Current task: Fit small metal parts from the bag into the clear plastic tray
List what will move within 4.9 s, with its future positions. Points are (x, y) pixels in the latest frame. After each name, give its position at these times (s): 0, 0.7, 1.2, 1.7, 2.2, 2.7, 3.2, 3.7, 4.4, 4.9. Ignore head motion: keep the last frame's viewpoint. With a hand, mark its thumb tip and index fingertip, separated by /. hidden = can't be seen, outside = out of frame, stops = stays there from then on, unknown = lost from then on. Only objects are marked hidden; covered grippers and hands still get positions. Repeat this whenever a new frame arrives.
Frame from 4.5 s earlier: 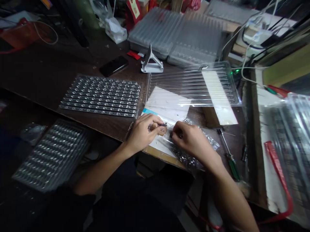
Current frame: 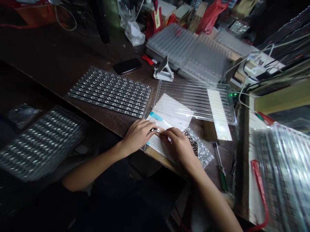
empty clear ribbed plastic tray: (195, 101) (195, 101) (195, 101) (195, 101) (195, 101) (195, 101) (195, 101) (195, 101) (195, 100) (194, 77)
small metal buckle piece: (155, 130) (168, 133) (168, 133) (155, 126) (148, 85) (151, 84) (151, 82) hidden hidden hidden
left hand: (156, 131)/(157, 129) (166, 134)/(168, 134) (166, 132)/(167, 133) (154, 128)/(157, 124) (147, 83)/(150, 84) (154, 81)/(151, 82) (151, 80)/(152, 80) (148, 83)/(151, 86) (114, 123)/(121, 124) (69, 114)/(70, 74)
right hand: (164, 135)/(159, 135) (175, 137)/(174, 138) (177, 132)/(170, 130) (164, 136)/(159, 135) (169, 134)/(164, 129) (171, 135)/(165, 132) (170, 135)/(165, 133) (170, 136)/(165, 133) (206, 113)/(202, 109) unknown

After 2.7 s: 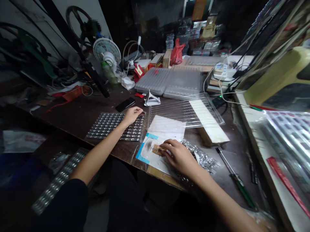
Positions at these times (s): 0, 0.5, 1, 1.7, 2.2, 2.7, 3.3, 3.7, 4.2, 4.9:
clear tray filled with shiny metal parts: (116, 126) (116, 126) (116, 126) (116, 126) (116, 126) (116, 126) (120, 126) (115, 135) (94, 158) (66, 178)
empty clear ribbed plastic tray: (185, 112) (185, 112) (185, 112) (184, 114) (156, 103) (118, 123) (126, 125) (122, 134) (106, 153) (69, 177)
left hand: (144, 110)/(143, 111) (142, 110)/(143, 109) (141, 112)/(144, 113) (117, 150)/(122, 149) (83, 145)/(86, 123) (81, 123)/(81, 117) (99, 119)/(100, 114) (91, 139)/(89, 132) (70, 184)/(73, 181) (38, 200)/(40, 204)
right hand: (164, 150)/(160, 148) (163, 150)/(159, 150) (163, 151)/(159, 150) (190, 123)/(187, 120) (149, 99)/(141, 84) (145, 112)/(149, 109) (137, 124)/(143, 120) (133, 123)/(137, 122) (98, 133)/(108, 136) (77, 153)/(81, 149)

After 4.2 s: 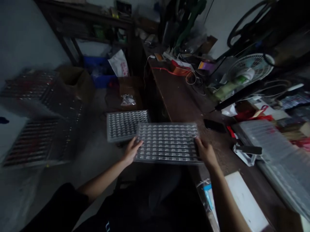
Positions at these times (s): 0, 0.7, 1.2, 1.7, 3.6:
clear tray filled with shiny metal parts: (168, 142) (129, 120) (130, 122) (135, 120) (124, 125)
empty clear ribbed plastic tray: (168, 142) (130, 119) (130, 120) (132, 120) (117, 126)
left hand: (144, 140)/(141, 136) (115, 118)/(111, 119) (114, 122)/(111, 122) (117, 122)/(112, 122) (114, 145)/(113, 140)
right hand: (195, 136)/(193, 143) (148, 114)/(150, 113) unknown

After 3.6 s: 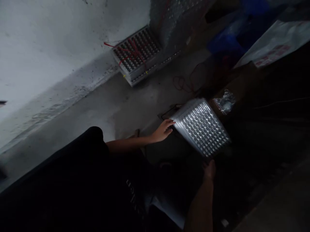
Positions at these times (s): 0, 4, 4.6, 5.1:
clear tray filled with shiny metal parts: (202, 128) (228, 173) (228, 173) hidden
empty clear ribbed plastic tray: (202, 127) (229, 173) (229, 173) hidden
left hand: (172, 129)/(176, 123) outside outside unknown

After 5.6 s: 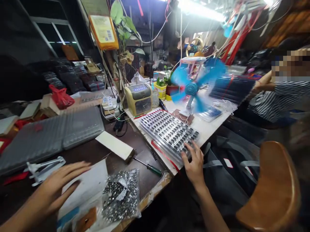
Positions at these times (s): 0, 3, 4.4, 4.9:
clear tray filled with dark metal parts: (168, 130) (168, 130) outside outside
right hand: (183, 152)/(183, 144) (198, 147)/(197, 142) (156, 212)/(151, 195) (146, 231)/(139, 220)

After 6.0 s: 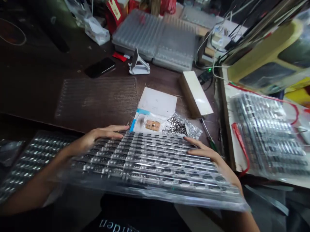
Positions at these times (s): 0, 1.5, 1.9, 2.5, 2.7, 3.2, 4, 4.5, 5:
empty clear ribbed plastic tray: (97, 98) (97, 98) (97, 98) (94, 99) (97, 103) (95, 99) (96, 104) (100, 100) (100, 100)
clear tray filled with dark metal parts: (154, 164) (171, 91) (173, 89) stops
clear ribbed plastic tray cover: (154, 169) (171, 89) (179, 74) outside (268, 129) (256, 123) stops
left hand: (111, 143)/(122, 139) (145, 95)/(143, 96) (140, 78)/(142, 70) (122, 115)/(124, 104) (123, 116)/(125, 105) (120, 113)/(123, 104) (123, 112)/(127, 106) (145, 110)/(144, 110) (146, 120)/(148, 119)
right hand: (200, 165)/(187, 151) (201, 77)/(199, 77) (222, 65)/(212, 67) (271, 170)/(275, 157) (276, 170)/(271, 165) (225, 149)/(215, 144) (169, 126)/(166, 127) (167, 126)/(164, 128) (171, 118)/(166, 119)

